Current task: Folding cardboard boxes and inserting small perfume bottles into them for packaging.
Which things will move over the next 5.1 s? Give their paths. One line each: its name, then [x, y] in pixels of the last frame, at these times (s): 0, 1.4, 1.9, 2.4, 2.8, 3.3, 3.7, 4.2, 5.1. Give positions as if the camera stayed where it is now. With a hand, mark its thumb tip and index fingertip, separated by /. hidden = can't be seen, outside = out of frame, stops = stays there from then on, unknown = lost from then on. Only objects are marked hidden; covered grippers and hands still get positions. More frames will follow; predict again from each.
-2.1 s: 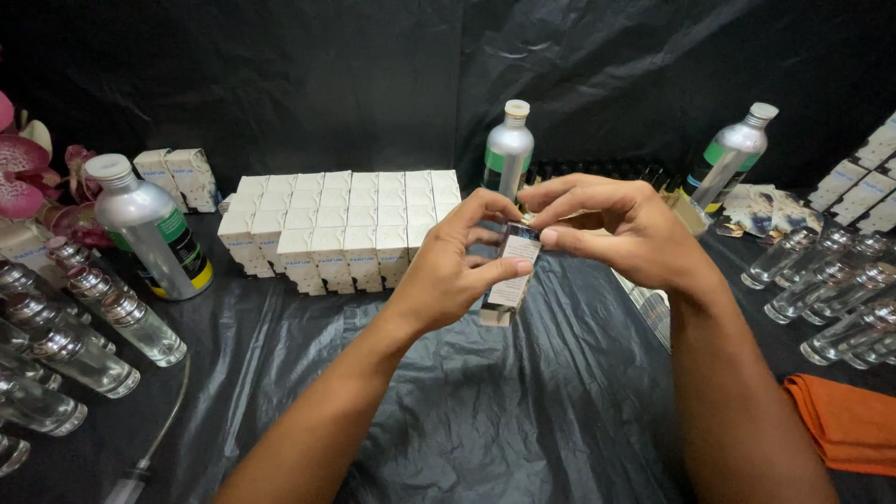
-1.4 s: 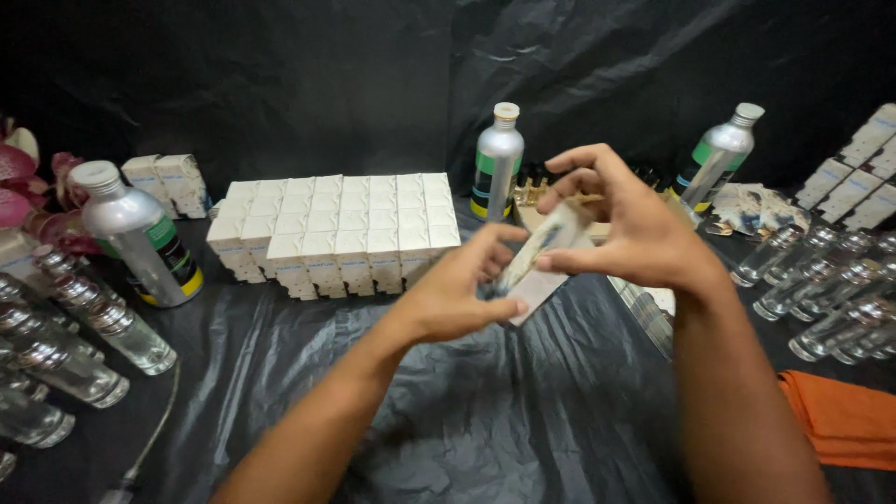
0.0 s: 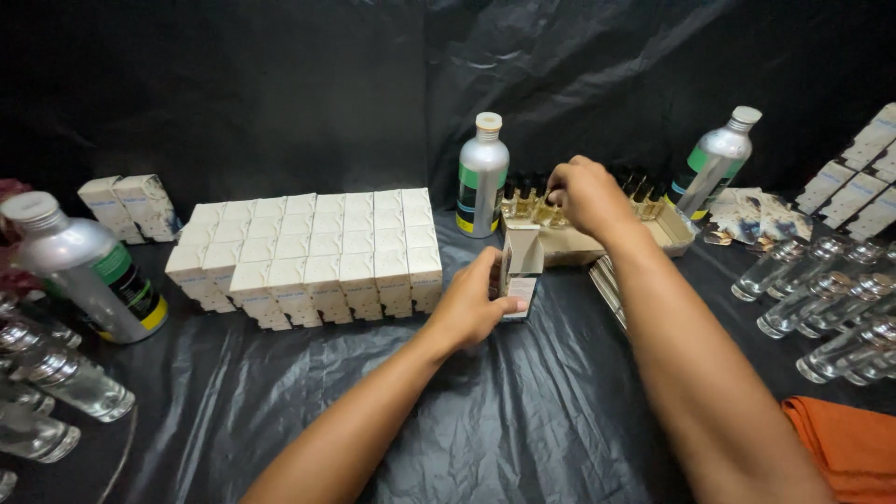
small printed perfume carton: [518, 277] [413, 352] [413, 353] [413, 357] [410, 368] [407, 370] [403, 363] [402, 358] [220, 295]
left hand: [525, 304]/[508, 267] [433, 375]/[415, 329] [434, 375]/[414, 331] [427, 365]/[393, 304] [427, 367]/[418, 328] [424, 358]/[409, 330] [418, 353]/[406, 328] [430, 368]/[405, 309] [233, 299]/[222, 262]
right hand: [552, 197]/[552, 190] [420, 341]/[426, 326] [431, 343]/[422, 313] [443, 346]/[441, 314] [444, 340]/[430, 330] [425, 333]/[421, 326] [420, 355]/[418, 343] [413, 348]/[429, 330] [383, 302]/[348, 263]

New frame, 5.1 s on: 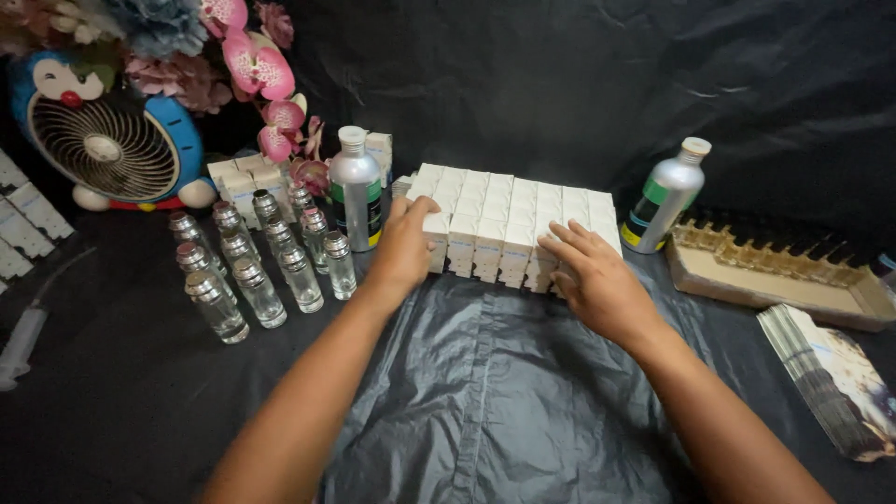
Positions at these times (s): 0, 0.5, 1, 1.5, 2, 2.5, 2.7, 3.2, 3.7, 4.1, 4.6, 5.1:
small printed perfume carton: [847, 371] [847, 371] [847, 371] [847, 371] [847, 371] [851, 379] [864, 379] [838, 292] [696, 260] [678, 247] [677, 245] [682, 231]
left hand: [435, 245]/[438, 215] [446, 254]/[448, 218] [454, 250]/[449, 219] [544, 248]/[542, 243] [776, 362]/[779, 351] [829, 399]/[830, 388] [836, 391]/[839, 370] [880, 294]/[786, 271] [721, 278]/[700, 240] [662, 250]/[649, 252] [675, 241]/[667, 232] [656, 226]/[654, 226]
right hand: [559, 279]/[542, 240] [557, 280]/[539, 238] [559, 280]/[539, 240] [588, 266]/[576, 248] [828, 337]/[831, 326] [842, 382]/[875, 380] [864, 372]/[887, 367] [818, 332]/[839, 246] [689, 308]/[720, 222] [665, 264]/[730, 197] [668, 266]/[676, 245] [662, 250]/[687, 243]

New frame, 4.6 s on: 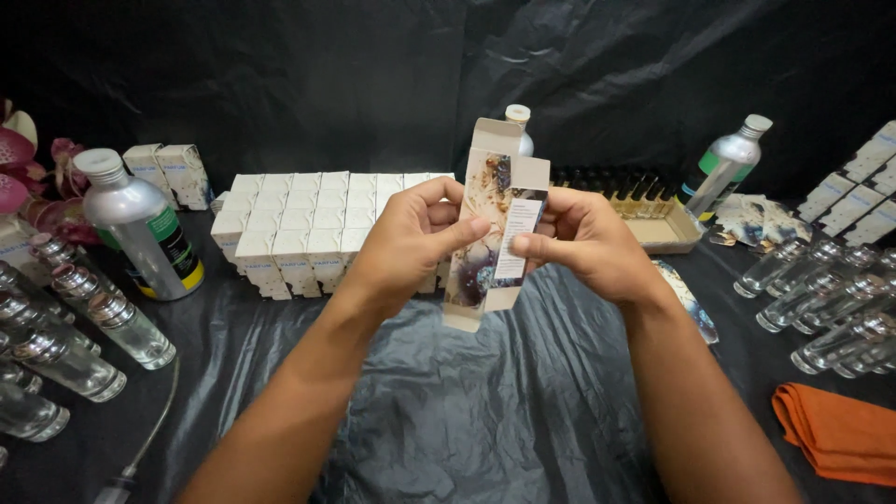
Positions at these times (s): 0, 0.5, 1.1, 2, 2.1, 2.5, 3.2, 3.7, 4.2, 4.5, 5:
small printed perfume carton: [494, 228] [497, 213] [498, 212] [485, 233] [481, 236] [503, 268] [515, 278] stops
left hand: [497, 222]/[490, 213] [479, 208]/[479, 208] [485, 213]/[478, 215] [501, 254]/[474, 200] [492, 251]/[471, 205] [506, 289]/[505, 240] [511, 299]/[507, 250] [513, 301]/[509, 253] stops
right hand: [500, 246]/[505, 222] [492, 230]/[514, 218] [498, 226]/[530, 229] [502, 261]/[509, 195] [502, 268]/[517, 180] [572, 156]/[540, 172] [530, 217]/[524, 200] [533, 216]/[524, 201] [537, 217]/[525, 201] [523, 217]/[520, 205] [524, 217]/[521, 209]

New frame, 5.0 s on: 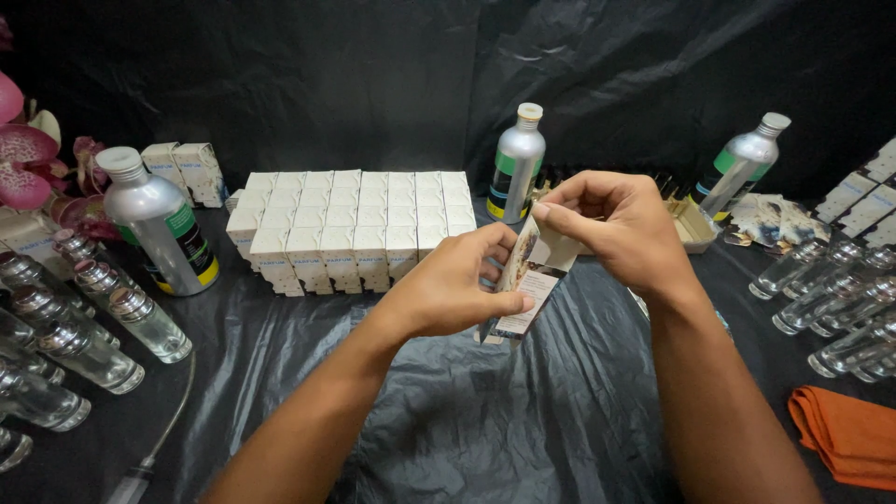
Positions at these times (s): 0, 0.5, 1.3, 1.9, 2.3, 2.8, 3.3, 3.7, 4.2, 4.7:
left hand: [529, 299]/[524, 253] [525, 304]/[521, 255] [529, 304]/[527, 249] [529, 308]/[520, 248] [537, 308]/[523, 257] [539, 303]/[524, 261] [539, 307]/[525, 265] [538, 306]/[525, 264] [538, 310]/[524, 264] [540, 304]/[530, 208]
right hand: [536, 213]/[533, 204] [546, 216]/[536, 199] [535, 299]/[522, 216] [546, 205]/[541, 195] [551, 223]/[539, 205] [548, 222]/[539, 204] [542, 221]/[533, 206] [552, 222]/[535, 209] [554, 226]/[536, 209] [568, 190]/[573, 161]

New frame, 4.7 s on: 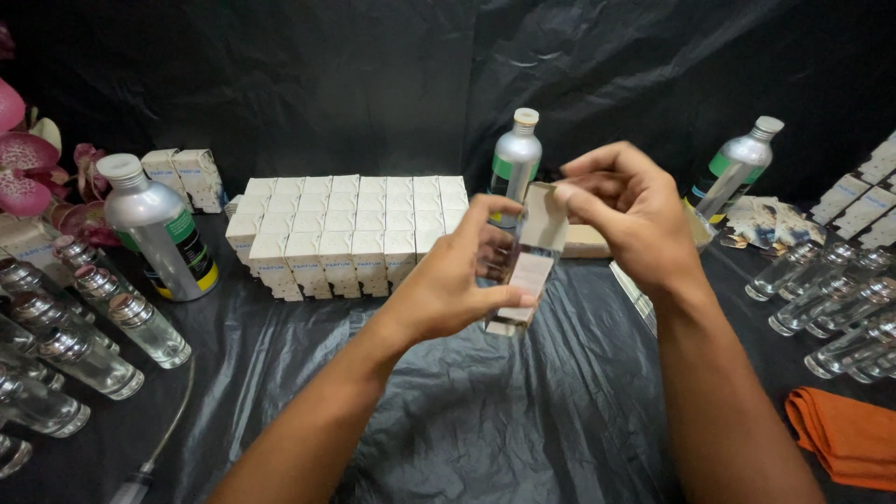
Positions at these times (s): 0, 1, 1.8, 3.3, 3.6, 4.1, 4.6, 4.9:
small printed perfume carton: [524, 270] [514, 269] [500, 240] [569, 262] [569, 262] [550, 273] [508, 303] [501, 310]
small amber perfume bottle with black cap: hidden hidden hidden hidden [588, 206] [593, 175] [525, 274] [508, 293]
left hand: [534, 305]/[523, 211] [529, 274]/[517, 212] [511, 230]/[478, 185] [568, 281]/[556, 252] [567, 284]/[555, 254] [551, 299]/[536, 264] [512, 329]/[493, 297] [509, 332]/[489, 302]
right hand: [560, 193]/[566, 165] [544, 206]/[537, 195] [526, 276]/[524, 201] [586, 206]/[578, 191] [585, 205]/[582, 196] [630, 161]/[626, 140] [547, 255]/[538, 240] [515, 285]/[509, 278]

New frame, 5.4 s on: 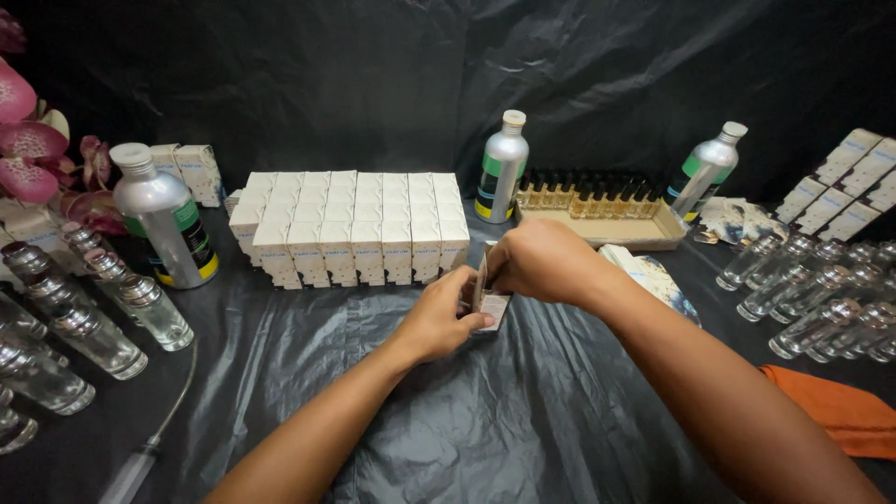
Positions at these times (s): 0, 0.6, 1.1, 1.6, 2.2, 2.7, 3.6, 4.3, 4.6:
small printed perfume carton: [487, 301] [491, 297] [490, 299] [489, 302] [488, 300] [494, 294] [373, 282] [241, 252] [249, 252]
left hand: [494, 318]/[481, 288] [493, 312]/[473, 260] [496, 306]/[490, 267] [494, 297]/[495, 275] [492, 299]/[478, 276] [492, 298]/[487, 269] [371, 294]/[380, 248] [235, 262]/[229, 233] [242, 261]/[239, 230]
right hand: [497, 287]/[491, 282] [507, 248]/[508, 248] [514, 296]/[500, 273] [511, 251]/[505, 236] [498, 282]/[502, 278] [512, 285]/[497, 276] [449, 248]/[440, 241] [399, 267]/[369, 229] [404, 267]/[371, 229]

